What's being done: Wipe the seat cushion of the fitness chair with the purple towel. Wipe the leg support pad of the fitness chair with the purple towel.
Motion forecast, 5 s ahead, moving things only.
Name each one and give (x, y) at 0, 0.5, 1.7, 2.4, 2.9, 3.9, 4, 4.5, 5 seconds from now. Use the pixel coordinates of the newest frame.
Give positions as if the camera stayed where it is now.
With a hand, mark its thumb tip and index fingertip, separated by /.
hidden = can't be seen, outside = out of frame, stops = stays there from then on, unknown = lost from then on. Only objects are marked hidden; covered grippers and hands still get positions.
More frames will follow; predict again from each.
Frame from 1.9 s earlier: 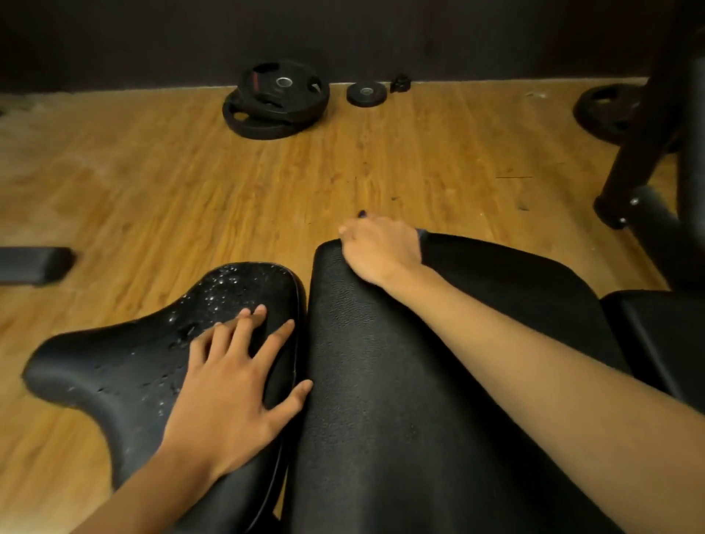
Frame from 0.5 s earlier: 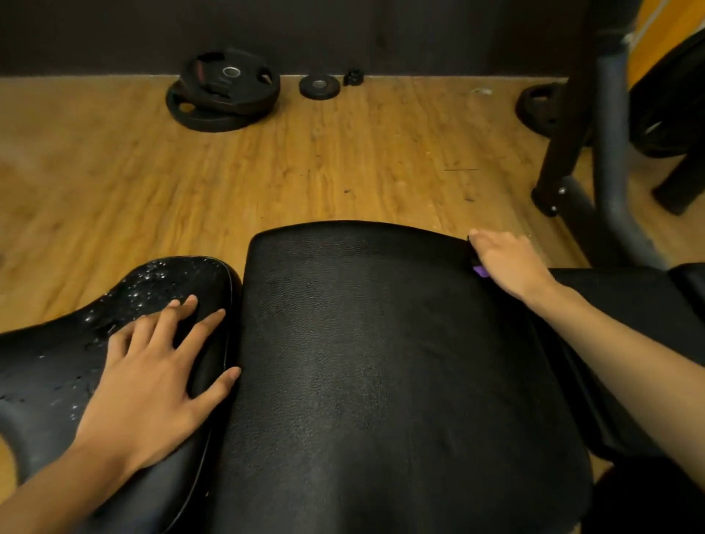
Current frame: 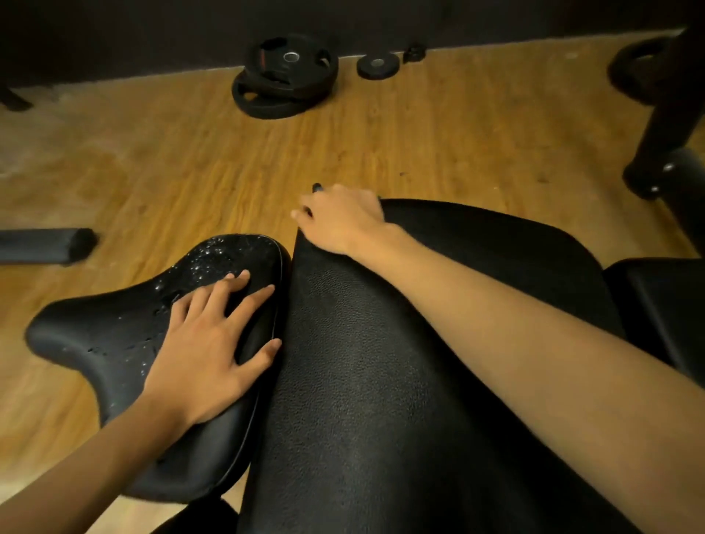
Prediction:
purple and grey towel: (322, 194) (360, 187) (250, 303) (251, 280) (250, 278) (243, 264) (243, 271) (254, 261) (235, 265)
left hand: (277, 339)/(270, 291) (278, 334)/(269, 290) (168, 358)/(197, 302) (175, 389)/(189, 328) (177, 393)/(193, 328) (170, 396)/(191, 334) (171, 396)/(191, 335) (165, 394)/(190, 337) (166, 388)/(192, 338)
right hand: (291, 205)/(309, 214) (311, 204)/(348, 209) (212, 335)/(248, 297) (212, 310)/(244, 268) (212, 306)/(243, 260) (206, 314)/(240, 277) (201, 324)/(239, 288) (217, 307)/(248, 274) (196, 308)/(223, 263)

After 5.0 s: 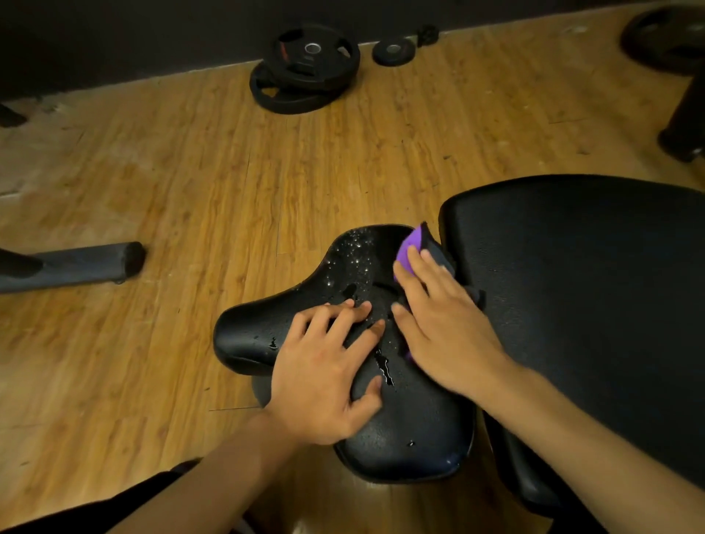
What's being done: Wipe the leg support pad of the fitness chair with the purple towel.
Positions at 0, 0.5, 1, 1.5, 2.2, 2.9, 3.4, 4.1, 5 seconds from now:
purple and grey towel: (421, 253) (396, 229) (377, 242) (386, 255) (377, 273) (364, 231) (380, 231) (366, 244) (361, 281)
left hand: (380, 378)/(373, 330) (380, 379)/(373, 328) (379, 379)/(374, 329) (401, 391)/(374, 331) (398, 392)/(375, 331) (397, 392)/(375, 336) (397, 391)/(375, 334) (395, 382)/(374, 331) (398, 405)/(376, 345)
right hand: (394, 298)/(396, 254) (376, 263)/(378, 221) (355, 231)/(364, 211) (364, 272)/(364, 234) (354, 256)/(348, 216) (347, 231)/(355, 215) (369, 251)/(377, 230) (349, 267)/(350, 229) (363, 316)/(344, 278)

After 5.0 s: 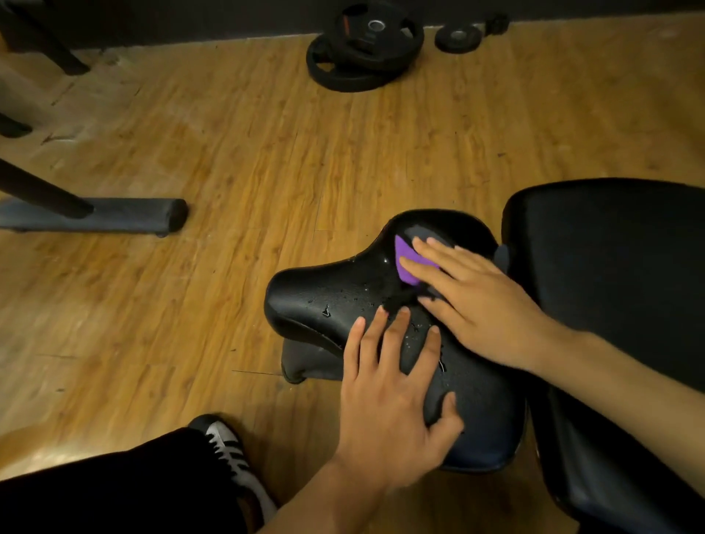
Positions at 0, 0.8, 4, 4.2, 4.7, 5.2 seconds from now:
purple and grey towel: (421, 262) (408, 223) (361, 256) (424, 266) (463, 279) (474, 264)
left hand: (447, 391)/(429, 329) (445, 397)/(431, 329) (441, 399)/(427, 341) stops
right hand: (420, 297)/(401, 257) (394, 239)/(388, 213) (380, 286)/(345, 259) (440, 300)/(405, 265) (458, 331)/(448, 279) (454, 298)/(461, 250)

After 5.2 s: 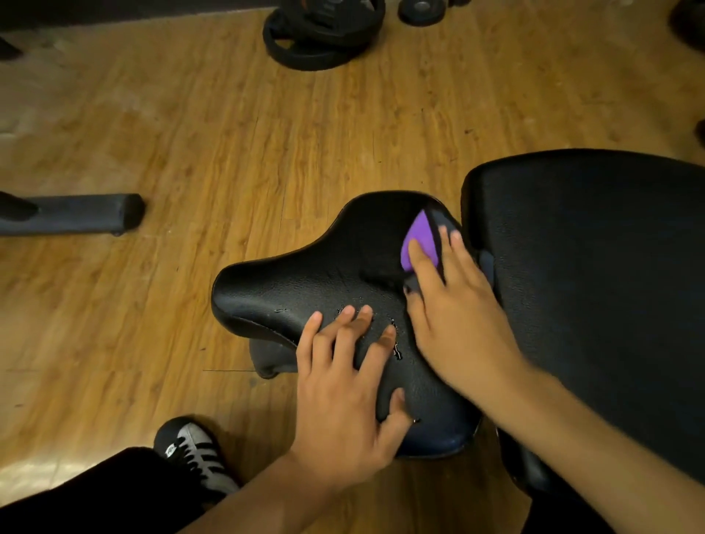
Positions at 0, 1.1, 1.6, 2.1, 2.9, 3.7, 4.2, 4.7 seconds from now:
purple and grey towel: (430, 247) (416, 203) (396, 188) (405, 205) (332, 212) (325, 225) (348, 200) (364, 199)
left hand: (400, 388)/(388, 331) (386, 404)/(399, 311) (383, 396)/(397, 309) (387, 386)/(399, 306) (388, 370)/(398, 304) (387, 361)/(395, 302) stops
right hand: (410, 284)/(416, 233) (402, 238)/(405, 205) (389, 206)/(387, 191) (401, 235)/(398, 202) (323, 218)/(327, 224) (313, 238)/(321, 239) (324, 208)/(341, 221) (372, 190)/(359, 168)

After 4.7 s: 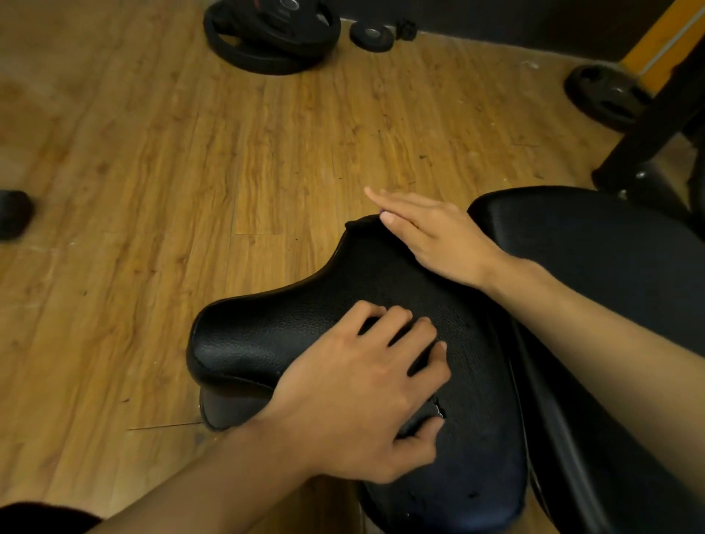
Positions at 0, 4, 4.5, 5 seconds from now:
purple and grey towel: (374, 222) (324, 249) (349, 247) (365, 245)
right hand: (387, 214)/(367, 187) (358, 261)/(318, 255) (396, 278)/(354, 254) (392, 281)/(350, 251)

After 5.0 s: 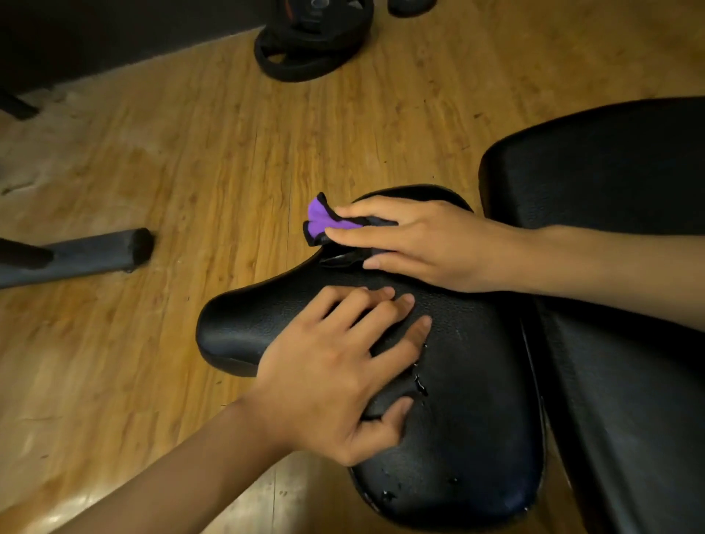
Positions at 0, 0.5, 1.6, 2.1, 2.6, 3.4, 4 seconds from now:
purple and grey towel: (338, 226) (399, 280) (445, 373) (441, 349) (451, 361) (438, 214) (435, 263)
left hand: (404, 387)/(411, 318) (359, 354)/(353, 301) (331, 367)/(370, 286) (328, 371)/(369, 288) (318, 377)/(363, 293) (303, 368)/(350, 286) (303, 369)/(351, 286)
right hand: (366, 258)/(331, 234) (419, 334)/(379, 265) (425, 448)/(418, 344) (418, 431)/(422, 328) (425, 451)/(434, 335) (427, 220)/(447, 190) (416, 255)/(438, 218)

